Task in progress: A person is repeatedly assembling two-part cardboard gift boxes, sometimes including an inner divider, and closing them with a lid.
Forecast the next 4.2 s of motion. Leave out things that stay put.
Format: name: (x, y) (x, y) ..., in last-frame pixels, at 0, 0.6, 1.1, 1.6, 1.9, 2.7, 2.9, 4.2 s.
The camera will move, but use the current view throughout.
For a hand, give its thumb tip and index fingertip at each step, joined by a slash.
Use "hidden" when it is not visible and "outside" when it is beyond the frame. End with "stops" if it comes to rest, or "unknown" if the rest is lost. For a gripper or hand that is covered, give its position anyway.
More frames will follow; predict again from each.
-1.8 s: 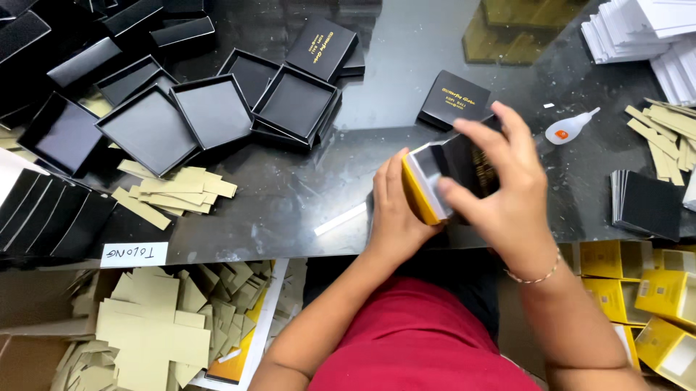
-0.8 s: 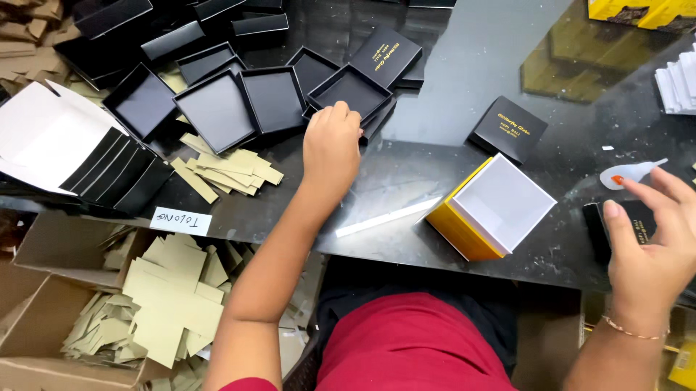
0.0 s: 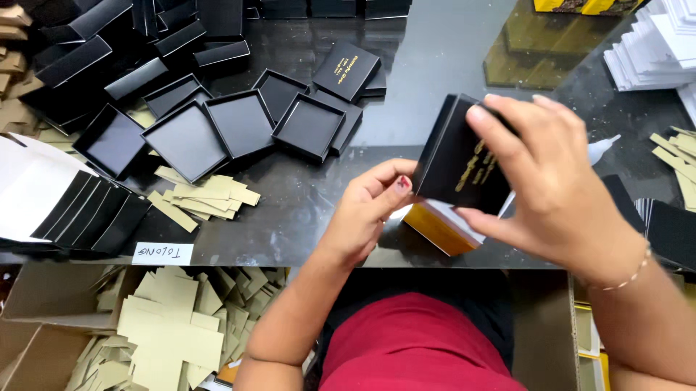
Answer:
yellow cardboard box with white interior: (446, 226) (484, 207) (472, 202) (464, 205) (455, 211) (468, 221) (467, 221) (461, 208)
black lid with gold lettering: (465, 155) (601, 178) (567, 124) (523, 180) (496, 188) (495, 195) (494, 198) (484, 187)
left hand: (415, 191)/(420, 174) (460, 248)/(430, 178) (451, 236)/(423, 182) (481, 245)/(464, 142) (478, 260)/(428, 164) (496, 251)/(448, 180) (496, 251)/(449, 179) (485, 243)/(447, 161)
right hand: (464, 202)/(482, 112) (568, 191)/(621, 155) (533, 166)/(614, 107) (496, 201)/(543, 128) (477, 203)/(494, 141) (484, 241)/(485, 159) (480, 241)/(481, 157) (468, 213)/(487, 142)

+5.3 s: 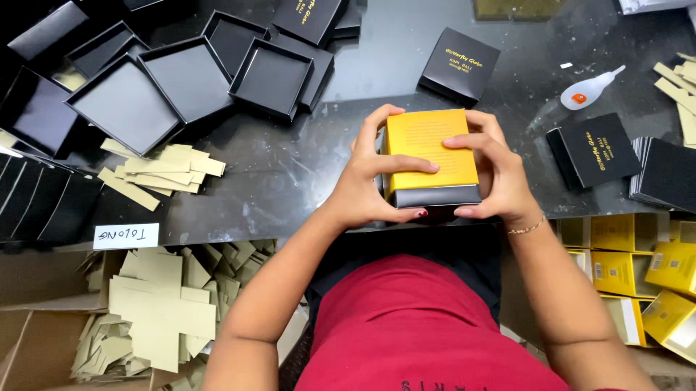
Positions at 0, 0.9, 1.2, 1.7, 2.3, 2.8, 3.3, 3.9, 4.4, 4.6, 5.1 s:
yellow cardboard box with white interior: (432, 154) (407, 120) (408, 125) (412, 148) (411, 165) (425, 174) (425, 174) (425, 174) (423, 165) (415, 170) (418, 169)
black lid with gold lettering: (436, 197) (434, 97) (434, 97) outside (402, 18) (386, 14) stops
black lid with gold lettering: (309, 15) (309, 15) (309, 15) (309, 15) (309, 15) outside outside (439, 69) (462, 127) (453, 135) (515, 88)
left hand: (428, 216)/(431, 163) (434, 154)/(389, 64) (430, 156)/(391, 67) (420, 194)/(386, 100) (431, 219)/(377, 121) (335, 39)/outside (414, 59)/outside (454, 151)/(438, 121) (443, 215)/(382, 125) (443, 210)/(390, 124) (450, 216)/(384, 133)
right hand: (454, 218)/(453, 138) (438, 153)/(404, 74) (432, 143)/(406, 90) outside (375, 41)/outside (359, 2)/outside outside (455, 146)/outside (489, 174)/(437, 74) (482, 189)/(423, 90) (571, 117)/(474, 54)

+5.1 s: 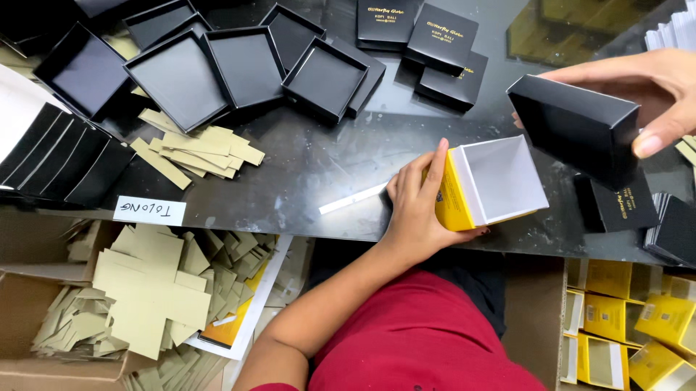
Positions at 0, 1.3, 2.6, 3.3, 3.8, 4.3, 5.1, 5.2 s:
yellow cardboard box with white interior: (487, 185) (488, 190) (499, 177) (505, 177) (511, 115) (493, 176) (508, 194) (507, 191)
black lid with gold lettering: (574, 125) (535, 190) (489, 219) (497, 220) (485, 164) (491, 130) (520, 149) (520, 144)
left hand: (487, 236)/(441, 146) (503, 245)/(488, 153) (460, 240)/(460, 135) (460, 236)/(484, 169) (463, 125)/(476, 107) (480, 109)/(467, 78) (495, 173)/(509, 144) (491, 175)/(502, 130)
right hand: (629, 160)/(535, 87) (550, 254)/(522, 140) (507, 232)/(528, 148) (496, 245)/(506, 172) (515, 157)/(502, 107) (524, 100)/(516, 123) (538, 173)/(529, 102) (534, 163)/(533, 102)

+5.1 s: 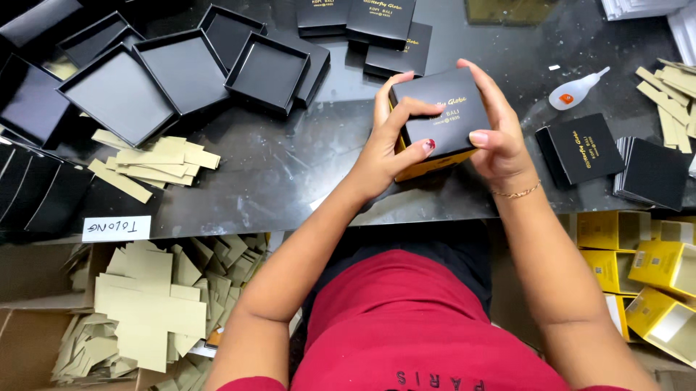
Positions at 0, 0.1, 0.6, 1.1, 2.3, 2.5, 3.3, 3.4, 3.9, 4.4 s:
yellow cardboard box with white interior: (433, 161) (430, 158) (415, 129) (421, 147) (416, 152) (417, 155) (401, 169) (401, 169) (401, 169) (395, 170)
black lid with gold lettering: (440, 114) (439, 108) (416, 78) (429, 89) (489, 66) (480, 3) (415, 51) stops
black lid with gold lettering: (183, 72) (183, 72) (183, 72) (183, 72) (183, 72) (183, 72) (247, 40) (317, 59) (421, 84) (436, 139)
left hand: (430, 143)/(439, 111) (424, 145)/(430, 97) (409, 102)/(395, 59) (425, 127)/(406, 84) (413, 200)/(387, 106) (406, 199)/(378, 96) (268, 23)/(321, 30) (332, 45)/(385, 59) (425, 79)/(430, 37) (424, 205)/(387, 109)
right hand: (473, 136)/(461, 65) (468, 126)/(465, 65) (450, 134)/(458, 61) (430, 141)/(466, 80) (461, 146)/(466, 73) (451, 41)/outside (406, 31)/(393, 13) (406, 60)/(395, 27) (428, 161)/(446, 1) (454, 186)/(401, 110)

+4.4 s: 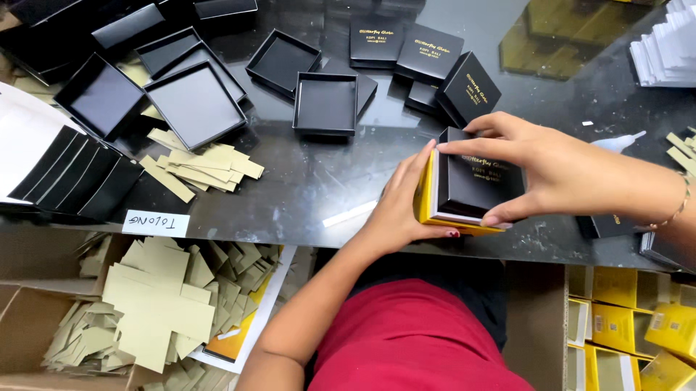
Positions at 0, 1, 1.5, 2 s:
yellow cardboard box with white interior: (446, 201) (429, 200) stops
right hand: (489, 222)/(447, 146) (496, 230)/(447, 168) (502, 234)/(451, 174) (491, 237)/(449, 177)

